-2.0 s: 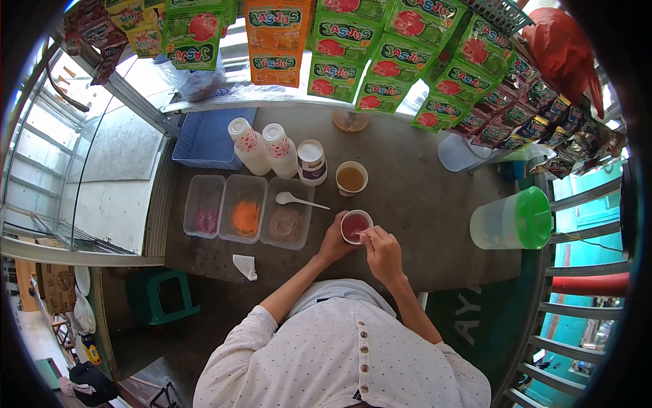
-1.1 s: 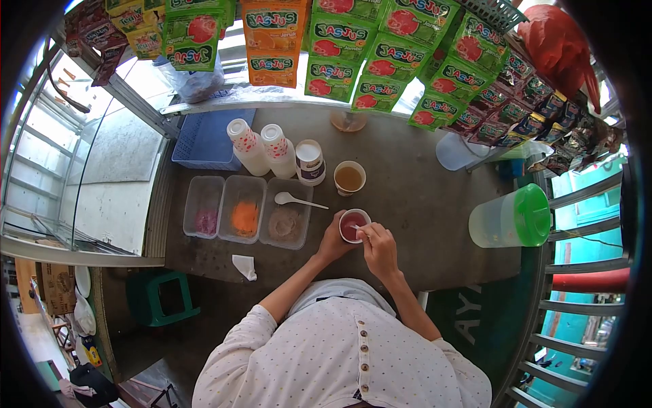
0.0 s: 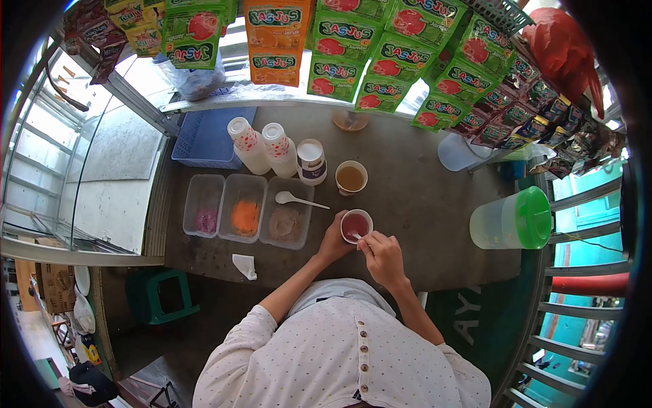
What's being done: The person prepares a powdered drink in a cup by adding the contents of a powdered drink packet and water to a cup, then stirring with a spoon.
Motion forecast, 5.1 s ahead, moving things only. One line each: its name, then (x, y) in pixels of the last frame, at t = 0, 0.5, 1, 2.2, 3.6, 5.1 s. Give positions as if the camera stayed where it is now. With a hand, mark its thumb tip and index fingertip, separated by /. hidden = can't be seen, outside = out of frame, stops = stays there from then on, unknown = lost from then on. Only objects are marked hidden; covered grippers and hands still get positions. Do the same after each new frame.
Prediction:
white plastic spoon: (359, 237) (357, 228) (357, 236) (357, 230) (359, 240) (359, 217)
right hand: (361, 244)/(361, 244) (357, 237)/(357, 236) (359, 243)/(360, 243) (362, 238)/(362, 238) (366, 243)/(368, 250) (343, 241)/(372, 210)

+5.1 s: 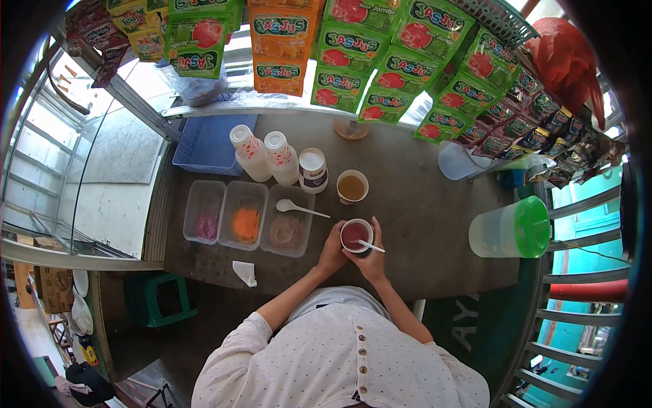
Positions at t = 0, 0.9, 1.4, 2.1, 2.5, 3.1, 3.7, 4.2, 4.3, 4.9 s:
paper cup of red drink: (357, 236) (350, 218) (349, 218) (345, 219) stops
white plastic spoon: (370, 245) (370, 245) (370, 245) (370, 245) (370, 245) (370, 245) (355, 225) stops
left hand: (356, 245)/(348, 223) (352, 231)/(342, 206) (357, 232)/(345, 208) (354, 233)/(340, 207) (354, 233)/(338, 205) (346, 247)/(326, 215) (289, 252)/(296, 264) (282, 252)/(289, 260) (281, 254)/(289, 262) (294, 248)/(302, 256)
right hand: (344, 250)/(373, 219) (338, 233)/(356, 207) (364, 215)/(371, 190) (355, 204)/(357, 183) (355, 205)/(357, 184) (362, 239)/(368, 213) (356, 235)/(360, 221) (315, 237)/(317, 222) (316, 229)/(317, 215) (314, 247)/(319, 222)

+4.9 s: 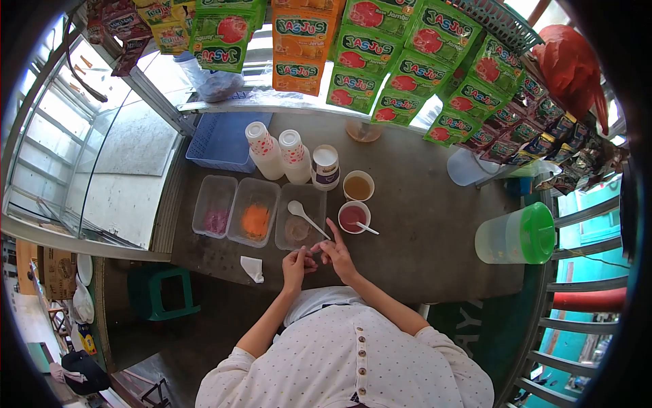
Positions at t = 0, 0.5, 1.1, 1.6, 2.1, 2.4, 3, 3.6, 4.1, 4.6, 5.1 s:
white plastic spoon: (366, 227) (366, 227) (366, 222) (357, 224) (358, 223) (356, 225) (363, 229) (376, 225) (384, 223) (374, 235) (366, 249)
white tissue: (252, 268) (252, 268) (252, 268) (252, 268) (252, 268) (252, 268) (269, 267) (349, 276) (365, 262) (369, 248) (352, 245)
left hand: (303, 246)/(310, 254) (247, 241)/(256, 250) (247, 242)/(253, 251) (208, 229)/(208, 235) (217, 233)/(214, 237) (213, 234)/(214, 239) (269, 267)/(259, 266) (343, 251)/(344, 248) (346, 252)/(355, 244) (351, 255)/(352, 240) (357, 240)/(355, 230)
right hand: (323, 244)/(328, 220) (355, 250)/(365, 239) (372, 224)/(369, 220) (366, 234)/(362, 234) (366, 230)/(363, 230) (365, 232)/(363, 232) (383, 238)/(379, 238) (408, 238)/(398, 235) (426, 233)/(413, 232) (414, 245)/(399, 242) (403, 254)/(385, 252)

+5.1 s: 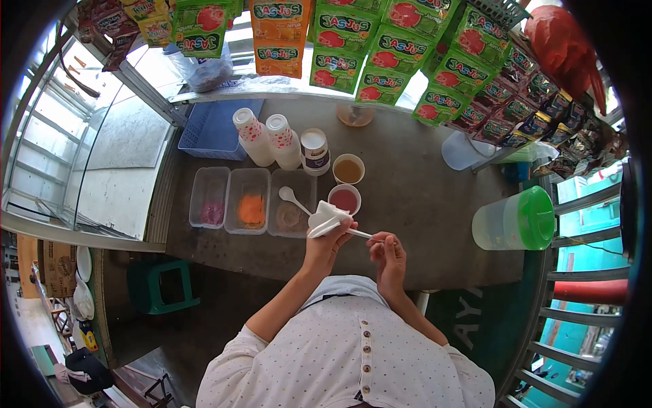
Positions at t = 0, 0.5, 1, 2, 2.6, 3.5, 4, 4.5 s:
white plastic spoon: (356, 233) (362, 231) (362, 233) (368, 232) (371, 234) (378, 240) (374, 257) (376, 260)
white tissue: (327, 219) (339, 224) (338, 225) (342, 225) (346, 228) (349, 243) (350, 270) (353, 278)
left hand: (345, 222)/(343, 212) (349, 234)/(349, 224) (349, 231)/(349, 225) (354, 235)/(354, 225) (355, 240)/(356, 231) (350, 255)/(355, 247) (346, 282)/(348, 275) (356, 285)/(355, 279)
right hand: (393, 236)/(375, 235) (405, 230)/(386, 231) (403, 231)/(385, 233) (416, 229)/(395, 233) (421, 227)/(401, 233) (427, 227)/(410, 236) (412, 220)/(401, 239) (404, 211)/(398, 237)

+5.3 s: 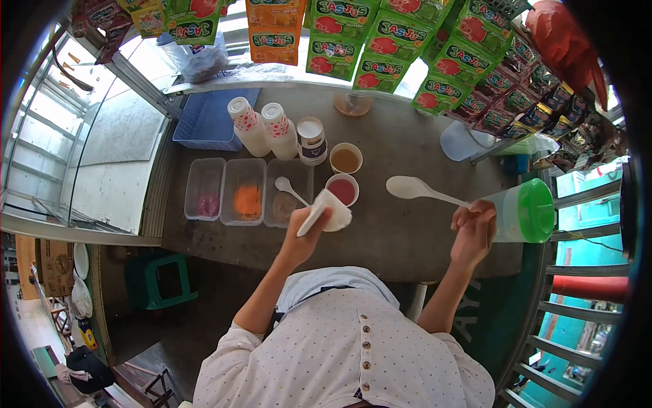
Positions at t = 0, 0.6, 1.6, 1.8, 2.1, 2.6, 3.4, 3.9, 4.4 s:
white plastic spoon: (426, 191) (377, 212) (347, 262) (334, 267) (349, 283) (355, 291) (197, 179) (199, 169) (199, 169)
white tissue: (328, 212) (327, 221) (320, 253) (323, 261) (335, 278) (329, 292) (241, 252) (216, 241) (216, 241)
left hand: (330, 213)/(331, 221) (348, 231)/(342, 220) (315, 258)/(324, 252) (319, 270)/(326, 261) (326, 288)/(335, 278) (323, 297)/(333, 288) (239, 253)/(243, 243) (222, 228)/(221, 218) (263, 196)/(266, 188)
right hand: (491, 216)/(466, 208) (443, 229)/(425, 240) (403, 252)/(391, 260) (390, 252)/(381, 260) (399, 261)/(394, 271) (403, 266)/(401, 275) (227, 177)/(221, 175) (282, 146)/(288, 129) (297, 132)/(312, 107)

